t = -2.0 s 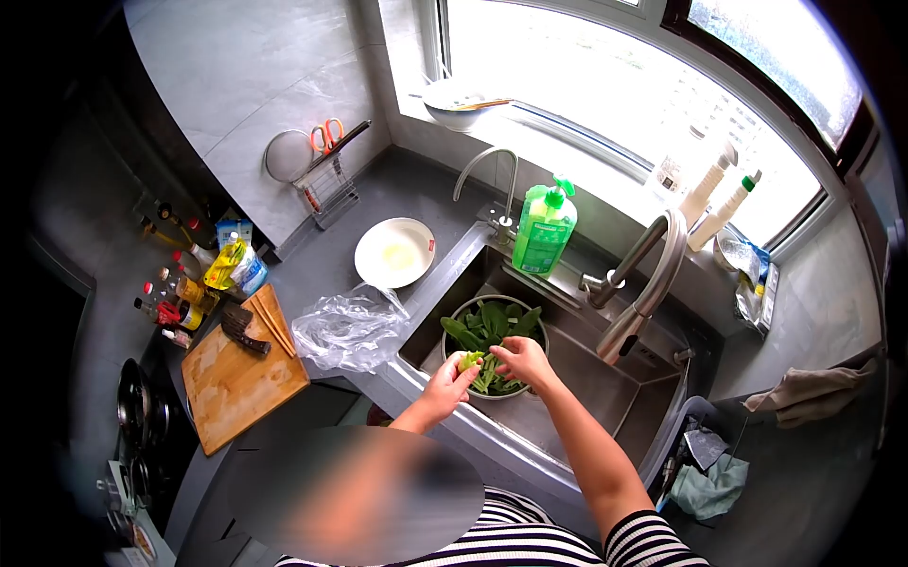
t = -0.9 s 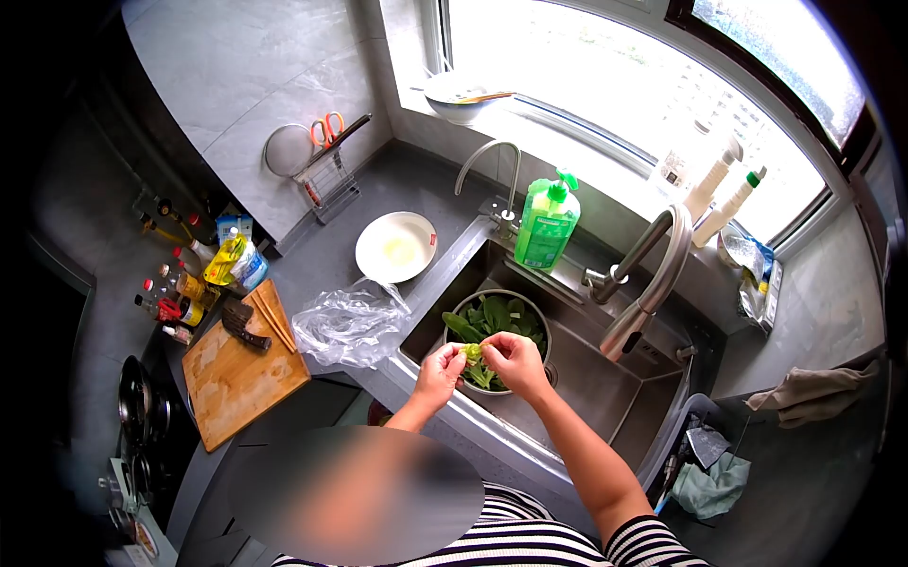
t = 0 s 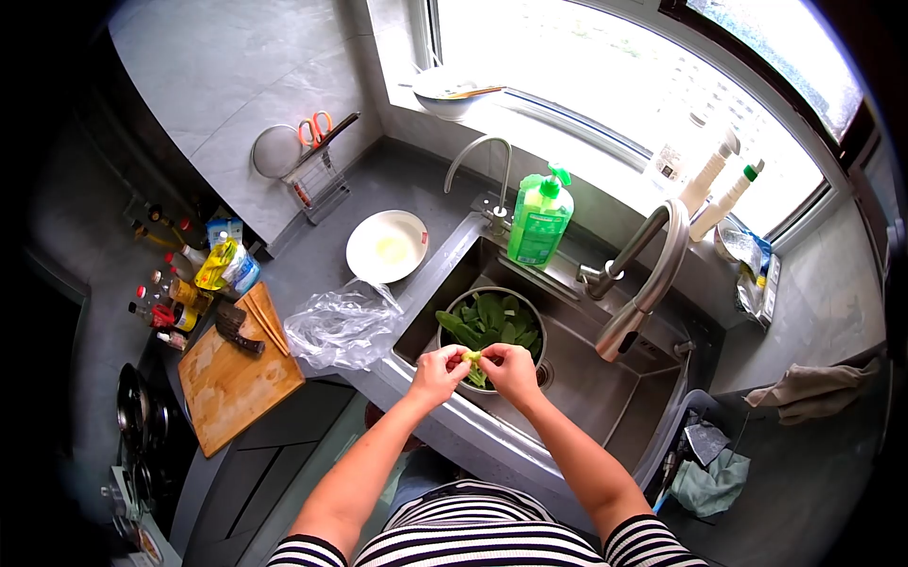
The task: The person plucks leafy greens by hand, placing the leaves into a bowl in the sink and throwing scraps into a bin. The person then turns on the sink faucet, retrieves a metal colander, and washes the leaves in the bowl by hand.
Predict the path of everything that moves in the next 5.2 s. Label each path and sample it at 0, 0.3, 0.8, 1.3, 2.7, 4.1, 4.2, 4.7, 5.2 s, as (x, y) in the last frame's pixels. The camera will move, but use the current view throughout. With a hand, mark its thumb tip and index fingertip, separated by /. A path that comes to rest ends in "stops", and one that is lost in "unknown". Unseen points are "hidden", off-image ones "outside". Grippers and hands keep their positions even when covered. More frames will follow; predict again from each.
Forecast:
leafy green stalk: (472, 359) (469, 366) (459, 363) (406, 386) hidden hidden hidden hidden hidden
clear plastic bag: (342, 329) (342, 329) (342, 329) (342, 329) (335, 343) (368, 478) (375, 479) (376, 476) (399, 423)
left hand: (469, 360)/(467, 357) (462, 358)/(467, 367) (454, 358)/(465, 358) (400, 391)/(402, 380) (271, 393)/(264, 358) (358, 480)/(368, 480) (357, 474)/(366, 479) (350, 460)/(357, 460) (335, 439)/(335, 425)
right hand: (483, 361)/(484, 359) (480, 365)/(482, 361) (508, 347)/(507, 335) (409, 396)/(404, 379) (301, 411)/(302, 409) (347, 489)/(351, 469) (363, 486)/(366, 475) (349, 477)/(352, 473) (375, 448)/(386, 444)

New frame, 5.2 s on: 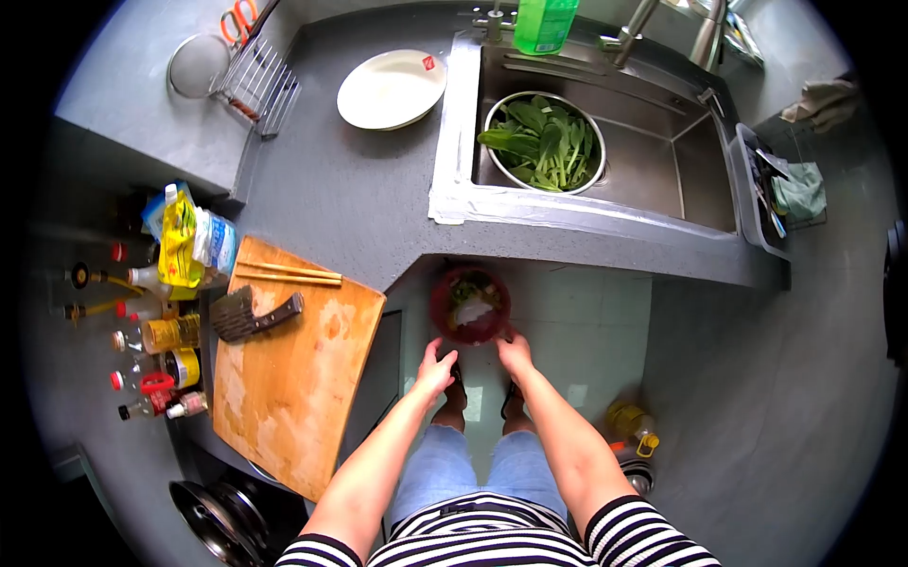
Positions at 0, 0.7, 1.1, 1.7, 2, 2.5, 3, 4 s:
metal bowl of greens: (545, 142) (545, 142) (545, 142) (545, 142) (545, 142) (546, 142) (601, 164) (611, 159)
pile of green leaves: (542, 142) (542, 142) (542, 142) (542, 142) (542, 142) (542, 142) (603, 154) (609, 156)
left hand: (454, 352)/(437, 340) (495, 354)/(499, 347) (559, 358)/(566, 349) (633, 345)/(640, 335) (630, 295)/(636, 285) (541, 155)/(516, 136) (573, 158)/(578, 138) (548, 120)/(549, 114)
right hand: (495, 333)/(501, 323) (582, 343)/(574, 341) (627, 362)/(619, 358) (679, 353)/(671, 342) (686, 311)/(675, 300) (584, 172)/(582, 156) (620, 179)/(632, 164) (560, 118)/(561, 112)

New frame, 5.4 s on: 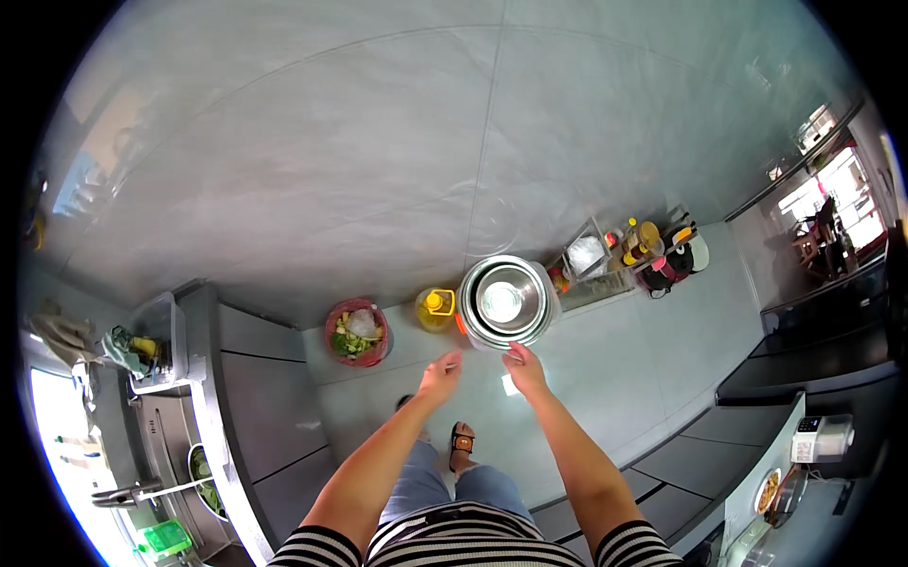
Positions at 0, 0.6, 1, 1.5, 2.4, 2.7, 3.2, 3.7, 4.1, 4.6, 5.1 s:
metal colander: (505, 301) (505, 301) (505, 301) (507, 298) (489, 293) (460, 301) (448, 314) (340, 365) (230, 506) (227, 564) outside
small steel basin: (506, 299) (506, 299) (506, 299) (509, 302) (548, 319) (544, 304) (509, 298) (509, 298) hidden hidden hidden
left hand: (459, 366)/(457, 353) (469, 324)/(466, 318) (472, 312)/(463, 308) (472, 307)/(461, 294) (467, 305)/(461, 302) (442, 326)/(437, 322) (435, 350)/(430, 348) (336, 421)/(334, 420) (251, 558)/(252, 552) outside outside
right hand: (503, 356)/(510, 342) (503, 328)/(503, 329) (509, 308)/(507, 311) (522, 320)/(519, 324) (557, 336)/(556, 337) (552, 302)/(553, 310) (522, 302)/(521, 312) (387, 360)/(389, 361) (247, 498)/(250, 496) (219, 557)/(217, 548) outside

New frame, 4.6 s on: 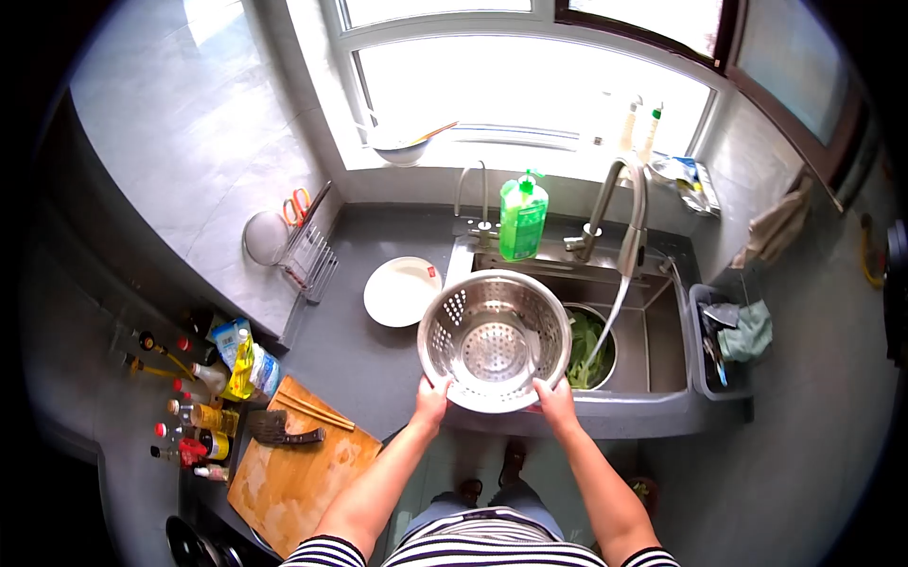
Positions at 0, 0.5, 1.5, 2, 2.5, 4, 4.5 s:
pile of green leaves: (586, 349) (586, 349) (586, 349) (586, 349) (586, 349) (546, 345) (547, 340)
metal colander: (495, 342) (399, 275) (425, 288) (429, 311) (421, 319) (416, 324) (416, 324)
left hand: (447, 379)/(444, 373) (378, 324)/(380, 324) (407, 327)/(409, 323) (417, 351)/(420, 349) (438, 347)/(452, 352) (539, 361)/(534, 326) (537, 369)/(547, 339)
right hand: (533, 380)/(539, 372) (446, 288)/(446, 283) (468, 290)/(469, 290) (478, 311)/(476, 316) (511, 326)/(505, 328) (540, 355)/(561, 334) (540, 371)/(550, 340)

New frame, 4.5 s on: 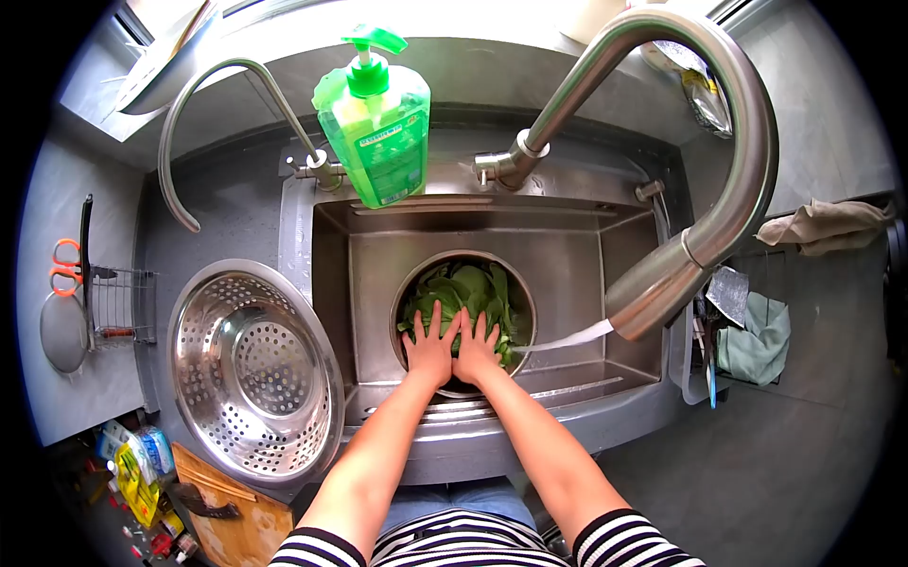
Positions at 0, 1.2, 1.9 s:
pile of green leaves: (461, 305) (461, 316) (466, 323)
left hand: (450, 360)/(459, 314) (451, 341)/(427, 296) (410, 345)/(378, 322)
right hand: (455, 363)/(465, 311) (468, 340)/(479, 307) (519, 367)/(537, 347)

